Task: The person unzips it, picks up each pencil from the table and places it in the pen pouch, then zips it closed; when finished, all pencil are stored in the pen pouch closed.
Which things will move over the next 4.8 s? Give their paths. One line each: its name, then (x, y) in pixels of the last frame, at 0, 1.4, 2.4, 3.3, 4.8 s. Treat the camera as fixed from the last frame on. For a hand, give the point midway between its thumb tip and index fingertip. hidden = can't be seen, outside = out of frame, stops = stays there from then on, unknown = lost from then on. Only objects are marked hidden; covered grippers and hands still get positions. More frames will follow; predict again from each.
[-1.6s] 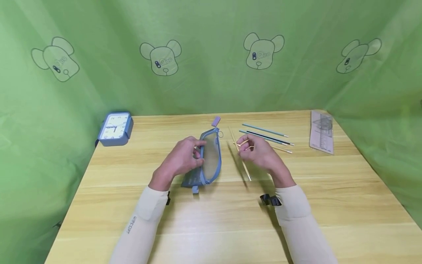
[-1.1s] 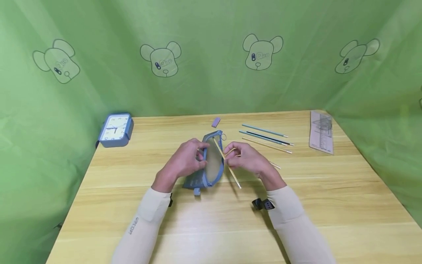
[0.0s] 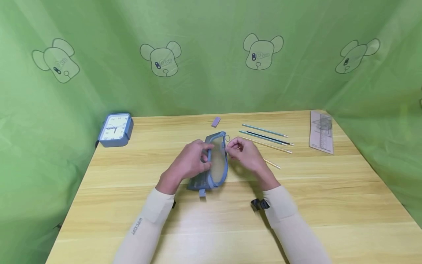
yellow pencil: (260, 157) (247, 162) (240, 145) (228, 160) (223, 162)
right hand: (237, 149) (256, 162) (250, 147) (239, 160) (233, 158)

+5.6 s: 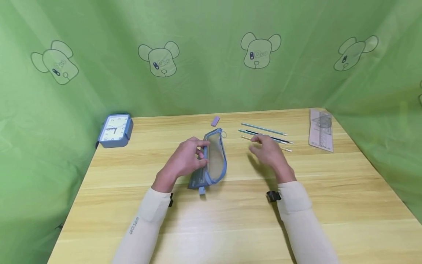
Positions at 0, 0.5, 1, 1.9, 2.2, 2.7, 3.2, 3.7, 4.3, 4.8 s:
yellow pencil: (266, 144) (265, 146) (256, 155) (239, 153) (233, 159) (223, 162) hidden hidden hidden hidden
right hand: (259, 144) (273, 147) (267, 155) (250, 153) (246, 159) (234, 159) (229, 155) (263, 142) (279, 139) (275, 147)

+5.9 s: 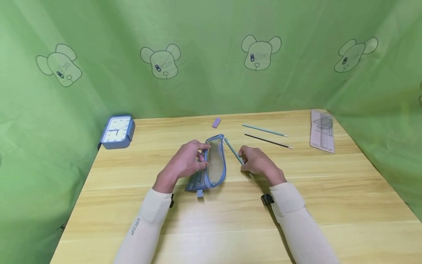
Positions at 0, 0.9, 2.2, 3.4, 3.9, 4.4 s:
blue pencil: (239, 158) (235, 159) (225, 163) hidden hidden hidden
black pencil: (269, 142) (269, 142) (269, 142) (269, 142) (264, 148) (248, 162)
right hand: (251, 162) (249, 162) (235, 166) (279, 141) (273, 153) (258, 162)

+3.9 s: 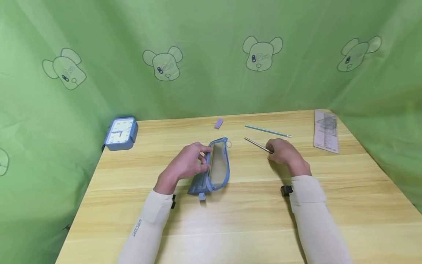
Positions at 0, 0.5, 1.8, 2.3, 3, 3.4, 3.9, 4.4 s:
black pencil: (266, 149) (250, 162) (227, 168) (224, 166) hidden hidden hidden hidden
blue pencil: (268, 131) (268, 131) (268, 131) (268, 131) (268, 131) (268, 131) (265, 137) (249, 157)
left hand: (221, 158) (221, 158) (224, 158) (231, 161) (224, 158) stops
right hand: (276, 153) (261, 162) (237, 164) (235, 160) (262, 144) (275, 137) (276, 141) (261, 158)

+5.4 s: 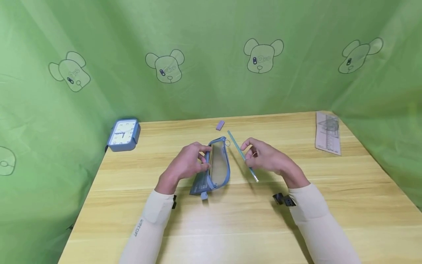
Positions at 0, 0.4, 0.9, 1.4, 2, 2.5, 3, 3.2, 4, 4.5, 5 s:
blue mesh pen pouch: (212, 168) (212, 168) (213, 168) (217, 167) (217, 168) (210, 171) (207, 171) (197, 171) (195, 173) (202, 172) (212, 169)
blue pencil: (243, 155) (234, 165) (233, 166) (224, 168) (215, 166) (215, 166) hidden hidden hidden hidden hidden
left hand: (221, 158) (222, 158) (223, 159) (233, 161) (224, 157) (217, 155) (226, 156) (232, 161) (223, 157) (208, 154) (183, 148)
right hand: (254, 158) (246, 166) (245, 169) (233, 166) (257, 142) (246, 154) (237, 158) (230, 162) (228, 165) (237, 163) (252, 163)

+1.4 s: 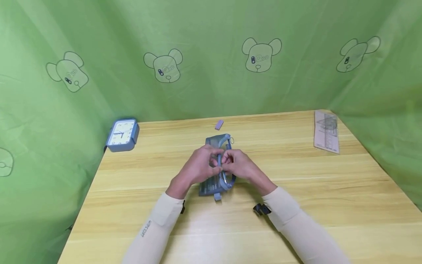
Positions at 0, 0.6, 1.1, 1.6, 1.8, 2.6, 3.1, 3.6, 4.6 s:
blue mesh pen pouch: (216, 166) (216, 167) (209, 171) (206, 170) (196, 170) (194, 173) (201, 171) (211, 168) hidden
blue pencil: (223, 167) (214, 165) (214, 165) hidden hidden hidden hidden hidden hidden
left hand: (232, 160) (223, 156) (216, 155) (225, 155) (231, 160) (222, 156) (207, 153) (182, 147) unknown
right hand: (232, 165) (256, 141) (244, 153) (236, 158) (229, 161) (227, 164) (236, 162) (251, 162) unknown

